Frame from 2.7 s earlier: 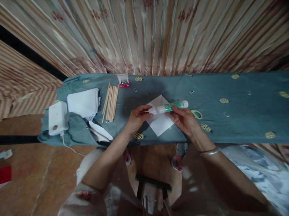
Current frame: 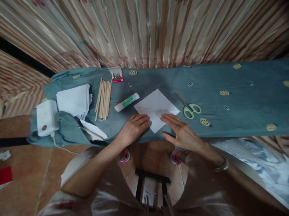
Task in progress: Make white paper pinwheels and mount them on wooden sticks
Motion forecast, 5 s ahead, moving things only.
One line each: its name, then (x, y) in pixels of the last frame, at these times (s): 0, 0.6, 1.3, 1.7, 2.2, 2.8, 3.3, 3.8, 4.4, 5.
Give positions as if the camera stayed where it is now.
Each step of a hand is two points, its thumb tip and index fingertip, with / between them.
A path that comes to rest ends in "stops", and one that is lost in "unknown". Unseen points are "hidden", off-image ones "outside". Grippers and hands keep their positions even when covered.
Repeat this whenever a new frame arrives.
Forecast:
white paper square with diagonal cuts: (157, 110) (157, 110) (154, 114) (154, 113) (153, 113) (153, 113) (153, 113) (153, 112) (156, 114) (157, 116)
right hand: (164, 133)/(158, 119) (164, 132)/(159, 120) (160, 131)/(157, 125) (157, 122)/(156, 124) (158, 121)/(157, 120) (158, 121)/(157, 122) (161, 123)/(150, 116) (160, 124)/(149, 116) (169, 114)/(167, 102) (176, 127)/(171, 126)

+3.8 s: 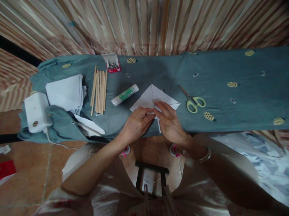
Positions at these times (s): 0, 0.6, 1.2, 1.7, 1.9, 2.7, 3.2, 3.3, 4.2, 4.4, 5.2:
green and white glue stick: (126, 94) (126, 94) (126, 94) (126, 94) (126, 94) (126, 92) (163, 105) (174, 99) (174, 96) (170, 96) (163, 98)
white glue stick cap: (116, 101) (116, 101) (116, 101) (116, 101) (116, 101) (116, 99) (144, 112) (136, 109) (117, 104) stops
left hand: (153, 120)/(156, 116) (153, 121)/(156, 118) (154, 122)/(156, 117) (143, 114)/(153, 108) (138, 110)/(146, 103) (123, 100)/(121, 94) (154, 115)/(150, 108) (146, 110)/(142, 105) (159, 126)/(160, 113) (160, 128)/(161, 113) (161, 129)/(161, 114)
right hand: (160, 118)/(149, 110) (171, 107)/(169, 95) (178, 122)/(173, 120) (178, 119)/(174, 115) (179, 117)/(173, 112) (168, 112)/(163, 107) (165, 100)/(162, 104) (175, 93)/(169, 101) (162, 103)/(166, 102) (160, 104)/(165, 101) (156, 106)/(160, 100)

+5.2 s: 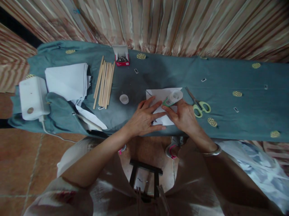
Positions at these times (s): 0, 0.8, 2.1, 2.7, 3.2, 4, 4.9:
green and white glue stick: (172, 99) (178, 102) (175, 101) (204, 89) (181, 97) (167, 103) (144, 88)
white glue stick cap: (124, 99) (124, 99) (124, 99) (126, 99) (128, 99) (147, 105) (130, 96)
left hand: (165, 130)/(166, 115) (165, 131)/(166, 116) (164, 132)/(166, 116) (148, 113)/(149, 95) (131, 102)/(132, 95) (150, 110)/(149, 100) (137, 98)/(135, 95)
right hand: (164, 106)/(167, 100) (169, 109)/(172, 105) (167, 109)/(170, 105) (205, 87)/(197, 92) (182, 95)/(180, 96) (167, 104)/(169, 100) (174, 98)/(174, 93)

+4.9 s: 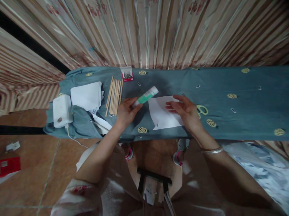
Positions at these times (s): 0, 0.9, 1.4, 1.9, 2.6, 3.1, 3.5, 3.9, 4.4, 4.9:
green and white glue stick: (146, 97) (138, 101) stops
white glue stick cap: (135, 104) (131, 108) stops
left hand: (141, 105)/(139, 103) (159, 120)/(161, 120) (160, 116)/(160, 114) (159, 117)/(159, 114) (159, 117)/(159, 114) (162, 121)/(163, 119) (163, 123)/(162, 119) (154, 119)/(159, 117) (157, 119)/(159, 112) (157, 111)/(162, 103)
right hand: (170, 103)/(171, 99) (179, 120)/(174, 116) (174, 121)/(169, 118) (173, 121)/(168, 116) (171, 120)/(162, 114) (169, 121)/(160, 115) (174, 118)/(167, 109) (183, 119)/(176, 113) (177, 125)/(175, 119) (186, 119)/(181, 112)

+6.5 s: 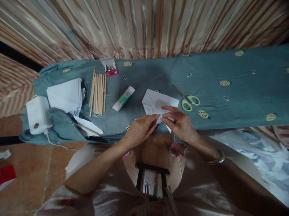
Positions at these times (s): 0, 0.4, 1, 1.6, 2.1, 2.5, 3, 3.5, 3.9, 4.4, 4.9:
left hand: (157, 125)/(159, 120) (157, 123)/(160, 120) (156, 122)/(160, 120) (156, 122)/(160, 119) (156, 124)/(160, 120) (155, 124)/(158, 121) (155, 125)/(158, 122) (144, 116)/(149, 115) (158, 126)/(159, 121) (158, 126)/(158, 125) (159, 130)/(158, 130)
right hand: (163, 119)/(160, 120) (161, 116)/(161, 119) (160, 117)/(161, 117) (162, 117)/(155, 113) (162, 120)/(152, 112) (164, 118)/(153, 113) (164, 116)/(154, 112) (175, 105)/(173, 100) (174, 114)/(169, 110) (178, 119)/(170, 113) (168, 118)/(165, 118)

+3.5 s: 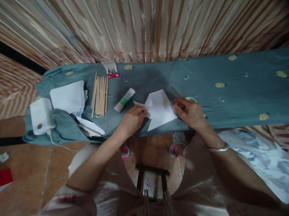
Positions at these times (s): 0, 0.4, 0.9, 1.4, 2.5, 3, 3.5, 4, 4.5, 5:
left hand: (145, 116)/(149, 116) (158, 126)/(159, 122) (158, 126)/(158, 125) (159, 130)/(158, 129) (160, 131)/(164, 126) (160, 131)/(163, 126) (160, 132)/(164, 127) stops
right hand: (174, 106)/(172, 102) (173, 114)/(168, 110) (177, 119)/(169, 114) (168, 118)/(165, 118) (163, 115)/(163, 116) (163, 116)/(163, 115) (162, 116)/(162, 115) (162, 117)/(162, 114) (163, 118)/(159, 115) (164, 121)/(157, 117)

